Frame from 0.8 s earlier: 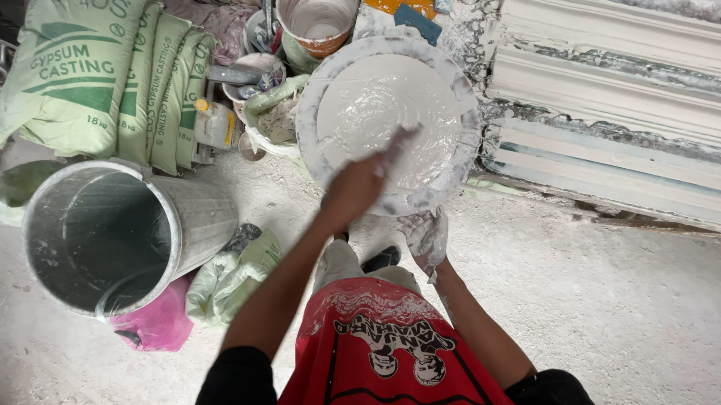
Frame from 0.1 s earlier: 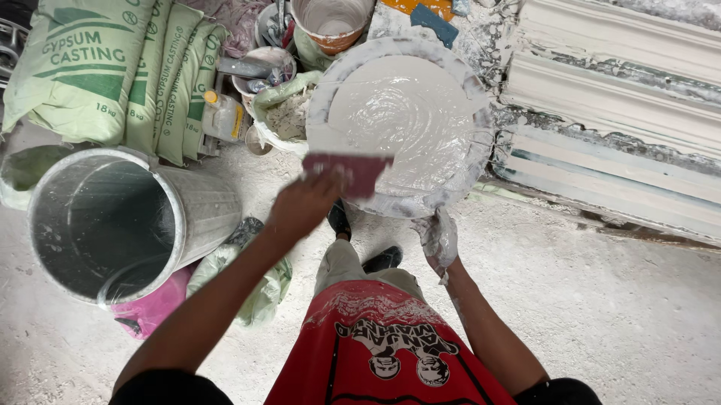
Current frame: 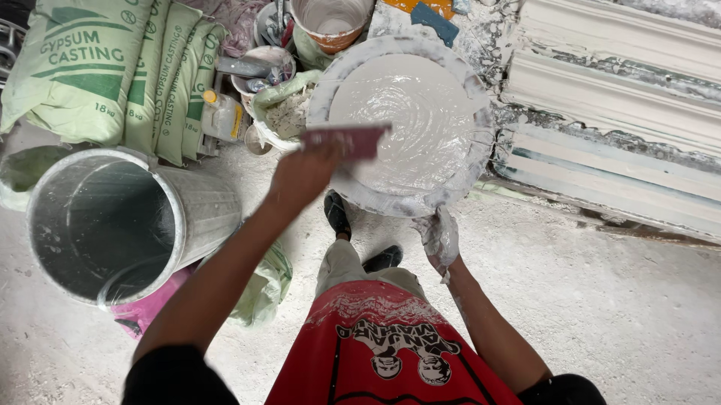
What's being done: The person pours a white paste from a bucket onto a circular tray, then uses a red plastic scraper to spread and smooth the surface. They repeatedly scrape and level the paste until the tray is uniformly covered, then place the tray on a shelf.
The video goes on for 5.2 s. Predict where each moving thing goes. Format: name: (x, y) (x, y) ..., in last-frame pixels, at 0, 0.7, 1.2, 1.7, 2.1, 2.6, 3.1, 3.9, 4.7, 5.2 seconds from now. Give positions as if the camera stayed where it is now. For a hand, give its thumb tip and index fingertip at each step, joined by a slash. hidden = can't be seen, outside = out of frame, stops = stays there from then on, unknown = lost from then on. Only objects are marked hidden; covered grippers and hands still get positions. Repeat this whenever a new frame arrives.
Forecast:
round plaster-filled basin: (399, 124) (402, 126) (405, 127) (408, 129) (414, 128) (415, 112) (406, 106) (403, 104) (404, 105) (497, 233)
dark red plastic scraper: (347, 143) (403, 203) (376, 171) (457, 164) (438, 85) (468, 122) outside stops
left hand: (324, 162)/(341, 141) (376, 223)/(387, 208) (384, 195)/(374, 192) (447, 189)/(448, 180) (426, 112)/(428, 103) (486, 124)/(482, 116) outside outside (339, 55)/(343, 59) (408, 148)/(409, 148)
right hand: (442, 202)/(433, 206) (429, 208)/(416, 208) (444, 201)/(439, 205) (448, 204)/(432, 200) (463, 194)/(458, 196) (479, 179)/(475, 187) (491, 170)/(484, 164) (479, 168)/(477, 167) (479, 171)/(472, 173) (579, 298)/(565, 284)

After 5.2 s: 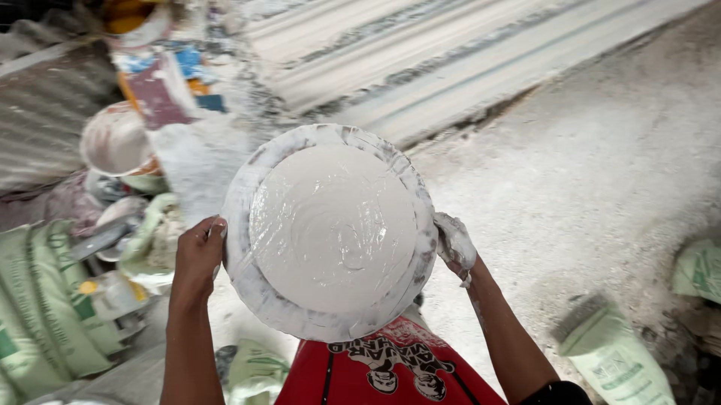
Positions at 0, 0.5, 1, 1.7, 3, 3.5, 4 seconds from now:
round plaster-filled basin: (329, 232) (543, 254) (553, 205) (513, 157) (489, 135) stops
left hand: (223, 222)/(229, 219) (460, 215)/(460, 215) (488, 186)/(489, 193) (479, 160)/(483, 164) (500, 169)/(494, 180) (609, 121)/(592, 126) outside
right hand: (447, 216)/(432, 214) (648, 265)/(637, 245) (623, 182)/(610, 191) (535, 131)/(543, 137) (592, 136)/(580, 145) outside/(699, 76) outside

